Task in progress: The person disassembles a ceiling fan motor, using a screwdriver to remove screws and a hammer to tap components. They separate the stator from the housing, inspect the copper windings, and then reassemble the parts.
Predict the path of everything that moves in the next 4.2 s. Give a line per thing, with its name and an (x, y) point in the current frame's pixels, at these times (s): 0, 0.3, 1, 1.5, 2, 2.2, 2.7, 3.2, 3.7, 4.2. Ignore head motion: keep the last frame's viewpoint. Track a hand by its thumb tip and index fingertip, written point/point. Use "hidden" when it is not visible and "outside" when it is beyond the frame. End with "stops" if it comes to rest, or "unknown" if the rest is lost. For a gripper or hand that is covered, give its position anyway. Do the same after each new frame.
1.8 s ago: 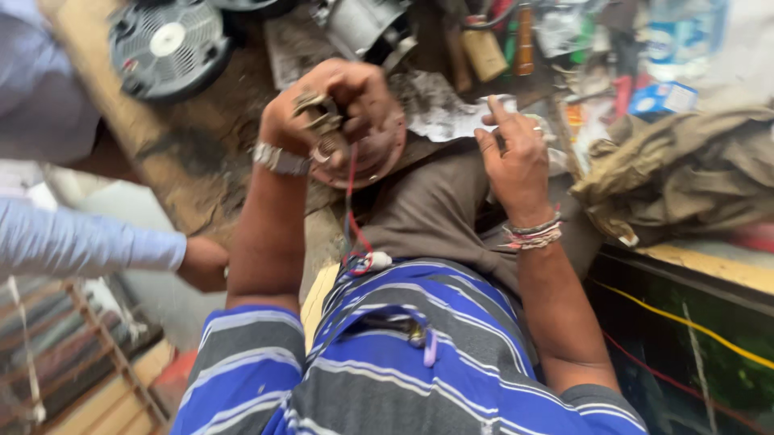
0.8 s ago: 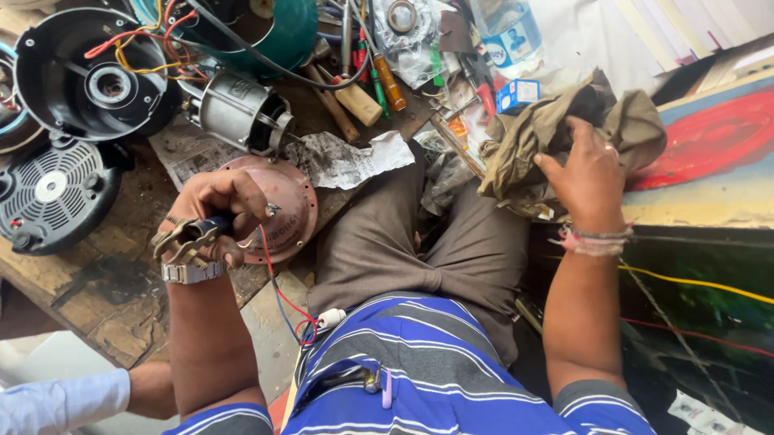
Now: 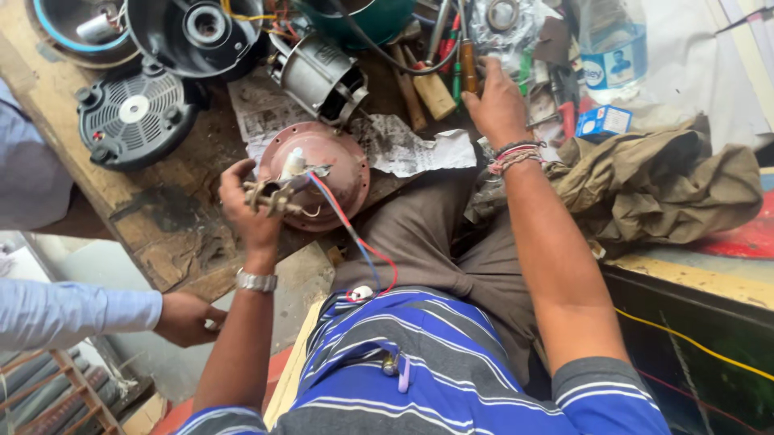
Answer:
orange-handled screwdriver: (468, 58) (482, 40) (414, 131) (400, 133) (373, 133) (344, 133) (343, 130) (342, 127) (341, 124) (353, 123)
left hand: (264, 167)/(251, 161) (270, 184)/(255, 166) (263, 169)/(265, 147) (263, 166)/(270, 150) (264, 162)/(268, 145) (264, 155)/(265, 144) (266, 165)/(268, 153) (262, 158)/(263, 147) stops
right hand: (469, 91)/(485, 59) (485, 59)/(500, 40) (399, 145)/(410, 99) (391, 141)/(420, 100) (350, 140)/(362, 92) (333, 115)/(326, 110) (315, 165)/(354, 165) (304, 117)/(308, 132) (338, 121)/(328, 105) (325, 115)/(336, 92)

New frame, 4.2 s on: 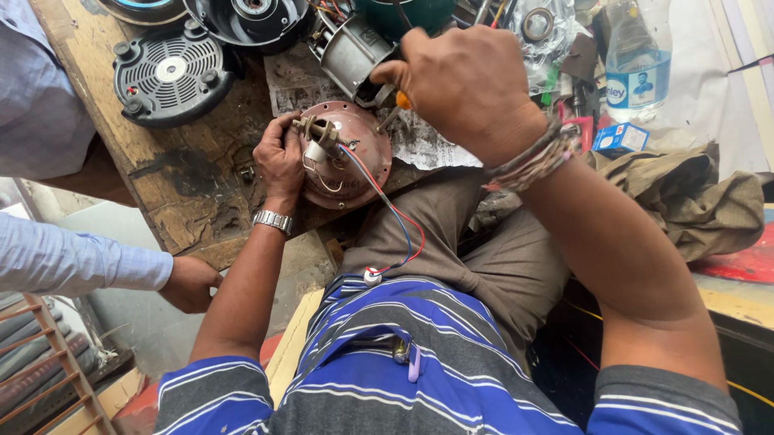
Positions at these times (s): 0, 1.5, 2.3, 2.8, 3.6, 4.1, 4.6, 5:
pink ceiling fan motor with downrod: (340, 155) (378, 166) (387, 163) (384, 160) stops
orange-handled screwdriver: (402, 103) (503, 158) (485, 149) (480, 149) (455, 154) (452, 149) (459, 150) (461, 146)
left hand: (293, 125)/(296, 114) (363, 212)/(331, 200) (323, 143)/(311, 124) (334, 144)/(339, 132) (340, 139)/(333, 136) (334, 143)/(329, 134) (319, 136)/(311, 134) (302, 137)/(294, 124)
right hand: (381, 88)/(396, 66) (508, 167)/(536, 135) (493, 162)/(503, 126) (486, 165)/(496, 130) (452, 184)/(435, 151) (461, 168)/(459, 135) (466, 166)/(468, 131) (470, 162)/(471, 127)

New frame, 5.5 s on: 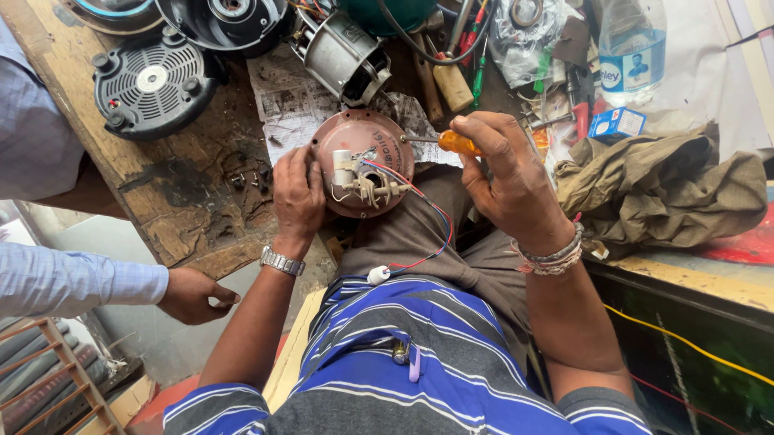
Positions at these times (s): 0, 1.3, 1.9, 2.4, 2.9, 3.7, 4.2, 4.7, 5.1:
orange-handled screwdriver: (450, 141) (421, 91) (424, 98) (426, 104) (421, 107) (428, 105) (436, 85) (505, 148) (510, 133)
left hand: (317, 164)/(307, 144) (311, 178)/(299, 158) (310, 179)/(300, 158) (309, 179)/(299, 158) (310, 177)/(300, 157) (308, 177)/(298, 156) (310, 182)/(294, 155) (351, 232)/(307, 192) (392, 209)/(325, 164)
right hand: (462, 156)/(461, 120) (445, 39)/(437, 45) (418, 51)/(414, 77) (418, 89)/(438, 69) (413, 85)/(421, 63) (411, 99)/(402, 59) (425, 98)/(450, 54) (505, 155)/(539, 121) (506, 149)/(546, 109)

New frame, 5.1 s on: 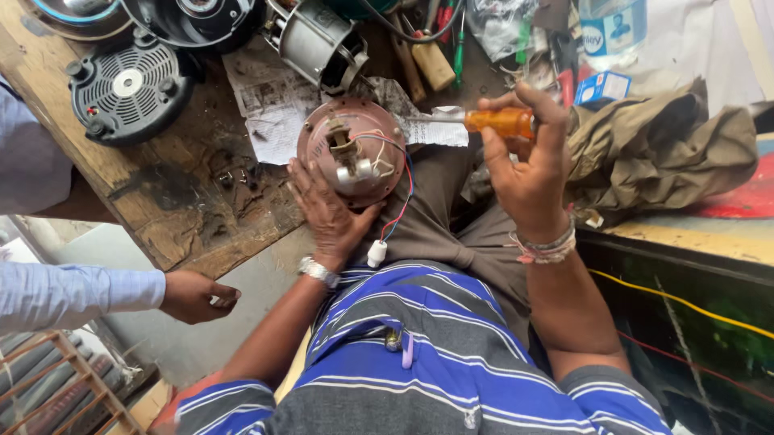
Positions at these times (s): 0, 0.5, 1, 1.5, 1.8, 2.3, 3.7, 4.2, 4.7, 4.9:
pink ceiling fan motor with downrod: (351, 151) (356, 167) stops
orange-handled screwdriver: (486, 121) (467, 139) (467, 135) (468, 137) (446, 128) (419, 122) (430, 113) (437, 110) (441, 102) (439, 103)
left hand: (383, 207)/(313, 166) (313, 149)/(310, 126) (313, 148)/(311, 142) (319, 150)/(314, 143) (315, 147)/(304, 142) (313, 138)/(304, 135) (356, 222)/(303, 157) (361, 225)/(310, 155) stops
right hand: (484, 137)/(517, 95) (464, 143)/(497, 102) (461, 138)/(491, 104) (461, 137)/(495, 102) (436, 128)/(453, 93) (409, 121)/(426, 104) (413, 109)/(413, 79) (466, 60)/(453, 78) (470, 81)/(452, 83) (435, 80)/(411, 107)

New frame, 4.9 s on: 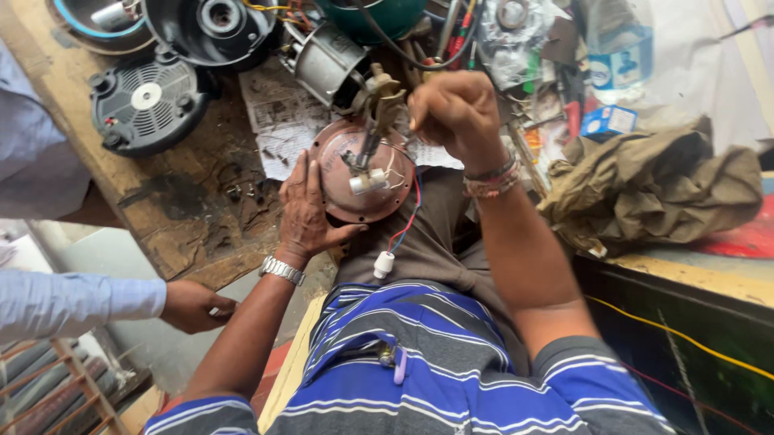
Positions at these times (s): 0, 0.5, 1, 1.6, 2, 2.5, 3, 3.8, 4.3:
orange-handled screwdriver: (441, 112) (438, 110) (440, 126) (439, 116) (443, 123) (436, 119) (455, 123) (492, 53) (475, 76)
left hand: (363, 231)/(312, 162) (357, 233)/(305, 171) (351, 221)/(303, 146) (368, 227)/(317, 168) stops
right hand: (435, 90)/(412, 116) (436, 127)/(427, 91) (437, 103)/(462, 93) (428, 124)/(453, 92) (443, 115)/(466, 96) (444, 117)/(439, 94) (458, 134)/(472, 104) (480, 76)/(501, 44) (407, 141)/(408, 120)

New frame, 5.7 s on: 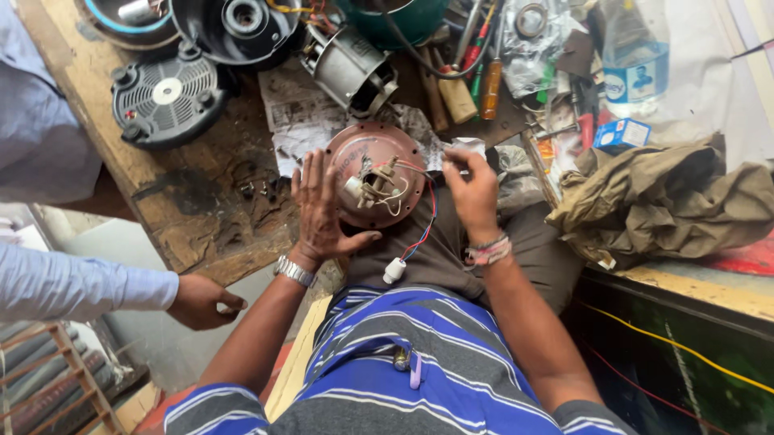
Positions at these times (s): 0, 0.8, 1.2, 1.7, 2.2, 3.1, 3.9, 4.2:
pink ceiling fan motor with downrod: (374, 176) (377, 179) (385, 177) (385, 186) (402, 194) (331, 150) (382, 180) (377, 149)
left hand: (381, 230)/(332, 161) (388, 155)/(372, 175) (273, 134)/(300, 170) (271, 146)/(302, 178) (230, 124)/(280, 168) (140, 137)/(202, 157) (225, 136)/(266, 166) (266, 102)/(293, 125)
right hand: (439, 162)/(443, 147) (499, 168)/(503, 164) (435, 205)/(423, 182) (430, 204)/(424, 173) (462, 174)/(401, 159) (451, 214)/(458, 203) (454, 164)/(407, 164) (437, 164)/(411, 148)

